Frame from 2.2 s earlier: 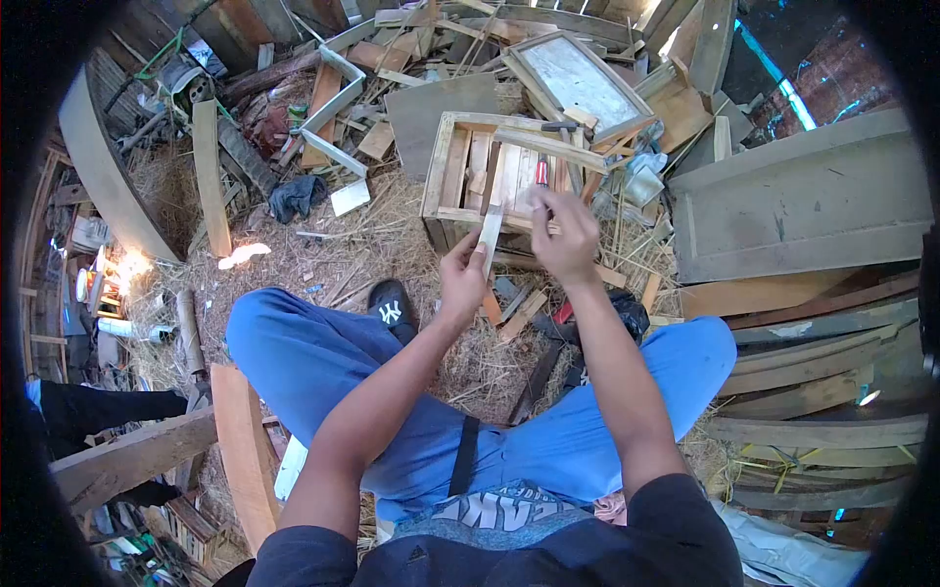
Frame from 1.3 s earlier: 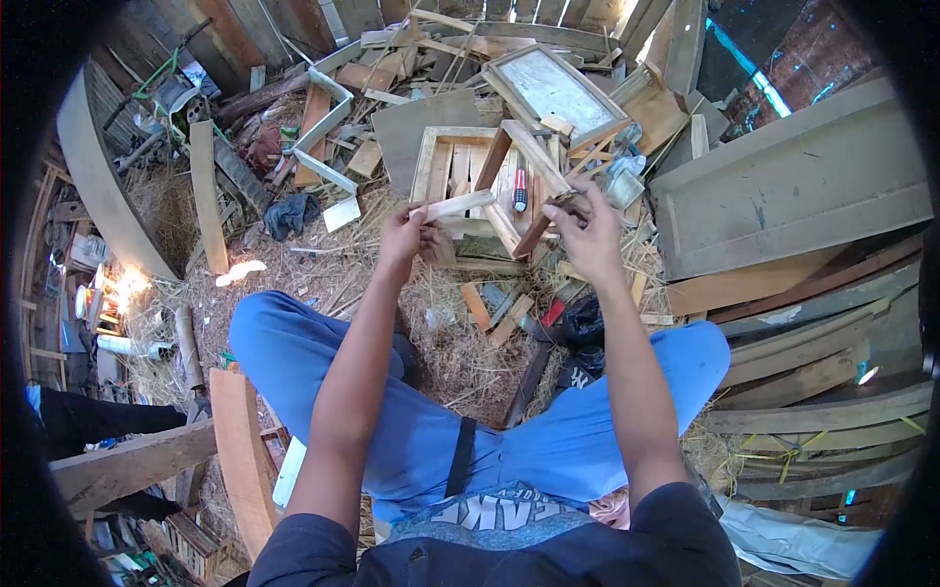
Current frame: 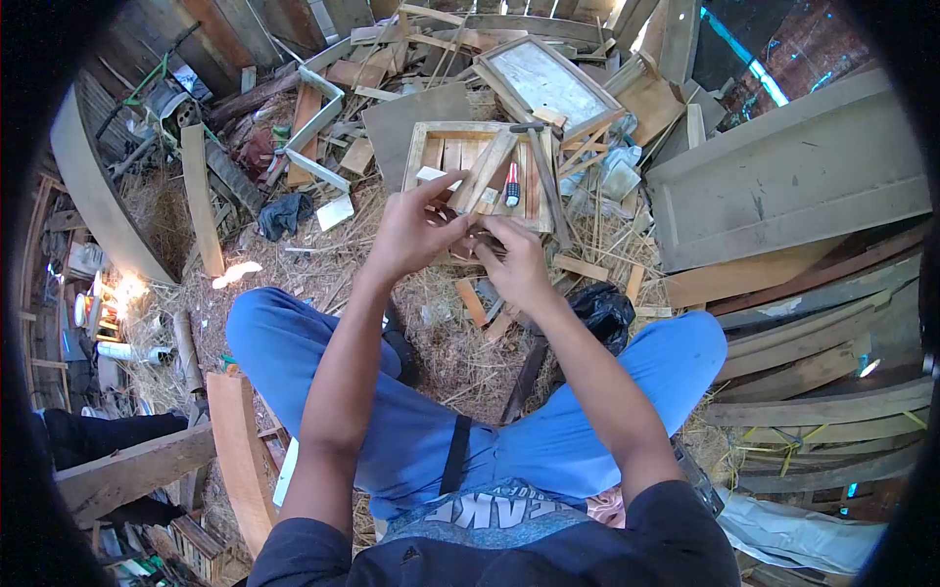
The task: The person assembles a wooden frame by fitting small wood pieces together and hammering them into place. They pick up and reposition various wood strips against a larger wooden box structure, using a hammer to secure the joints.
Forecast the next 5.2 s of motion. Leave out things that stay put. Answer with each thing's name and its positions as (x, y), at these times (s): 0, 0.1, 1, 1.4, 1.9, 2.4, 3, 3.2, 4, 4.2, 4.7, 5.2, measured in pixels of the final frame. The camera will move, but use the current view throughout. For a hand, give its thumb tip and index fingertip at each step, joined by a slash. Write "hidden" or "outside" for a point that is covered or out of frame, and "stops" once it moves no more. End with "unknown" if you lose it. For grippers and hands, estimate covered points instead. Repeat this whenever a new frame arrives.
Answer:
claw hammer: (546, 176) (546, 176) (545, 170) (561, 173) (610, 174) (636, 181) (627, 175) (609, 158) (586, 133) stops
small three-sided wooden frame: (483, 191) (480, 189) (470, 175) (482, 172) (516, 180) stops
left hand: (474, 217)/(466, 172) (460, 212)/(455, 169) (441, 181)/(438, 147) (455, 179)/(449, 145) (485, 180)/(485, 146) (482, 182)/(479, 142) (481, 182)/(469, 147) (480, 182)/(470, 148) (494, 208)/(490, 193) (514, 215)/(517, 203) (527, 218)/(533, 205) (528, 220)/(534, 208)
right hand: (479, 235)/(478, 216) (493, 224)/(492, 207) (561, 219)/(566, 188) (567, 210)/(572, 202) (603, 213)/(596, 211) (629, 226)/(613, 219) (596, 217)/(604, 214) (577, 200)/(587, 192) (560, 176)/(567, 172) stops

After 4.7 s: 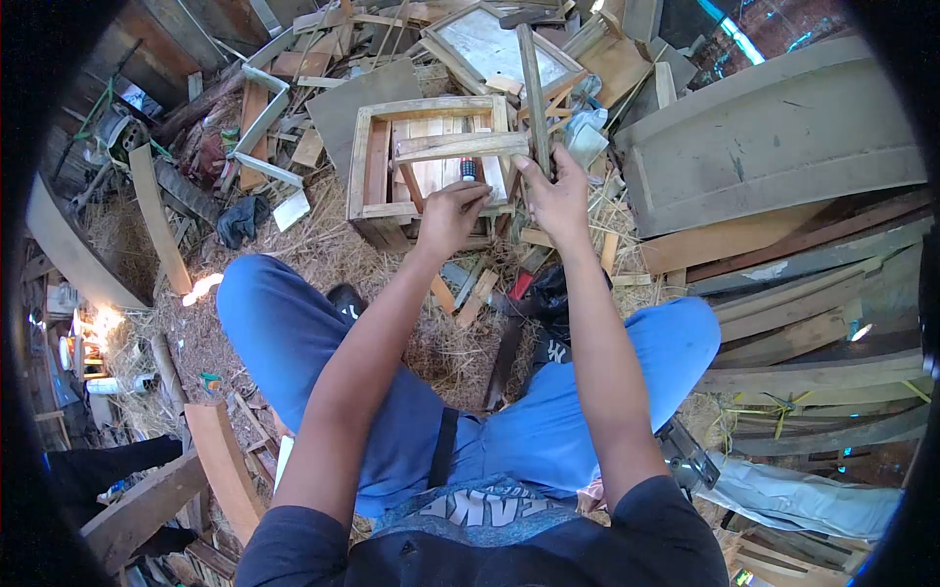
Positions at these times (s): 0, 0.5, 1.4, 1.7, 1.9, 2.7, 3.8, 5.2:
claw hammer: (535, 97) (534, 98) (547, 265) (521, 255) (518, 245) (516, 233) (524, 227) (523, 230)
right hand: (516, 157)/(522, 148) (517, 155)/(522, 146) (556, 324)/(552, 307) (538, 318)/(540, 281) (536, 310)/(536, 267) stops

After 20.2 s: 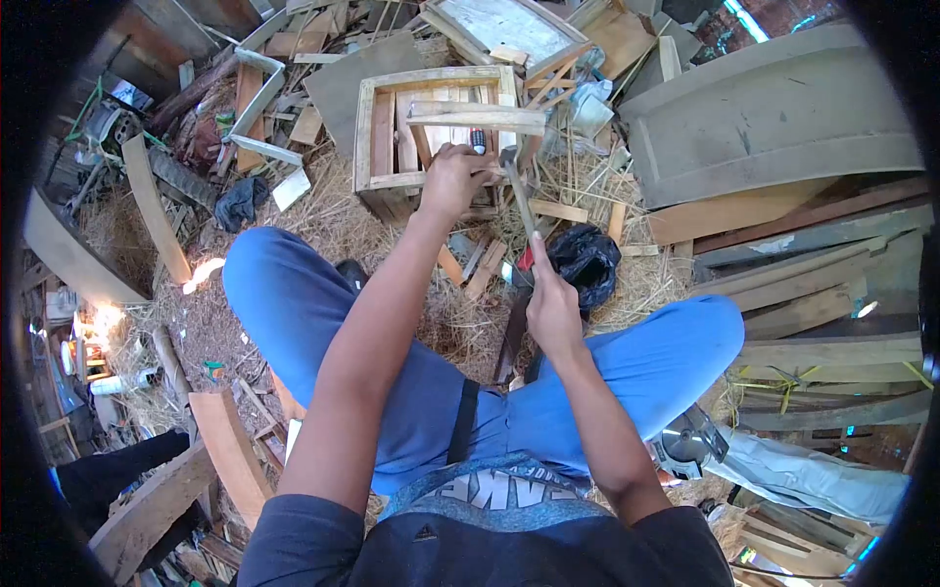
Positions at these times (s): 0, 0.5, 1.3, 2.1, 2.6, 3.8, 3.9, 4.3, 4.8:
claw hammer: (524, 207) (528, 205) (613, 156) (590, 122) (618, 123) (614, 174) (598, 181) (547, 214) (562, 199)
small three-sided wooden frame: (474, 139) (472, 135) (453, 202) (421, 105) (455, 136) (495, 143) (486, 147) (446, 171) (424, 165)
short pale wood strip: (505, 144) (505, 144) (498, 98) (496, 148) (541, 143) (568, 155) (559, 164) (508, 208) (495, 205)
left hand: (489, 174)/(491, 154) (484, 173)/(490, 152) (484, 151)/(488, 130) (493, 164)/(488, 164) (449, 111)/(472, 132) (472, 180)/(499, 101) (479, 171)/(483, 111) (475, 133)/(465, 117) (498, 138)/(462, 137)
right hand: (538, 279)/(540, 233) (542, 275)/(546, 228) (612, 230)/(623, 190) (569, 164)/(566, 172) (595, 157)/(586, 172) (592, 174)/(591, 176) (583, 181)/(581, 183) (526, 216)/(520, 219) (545, 222)/(535, 229)

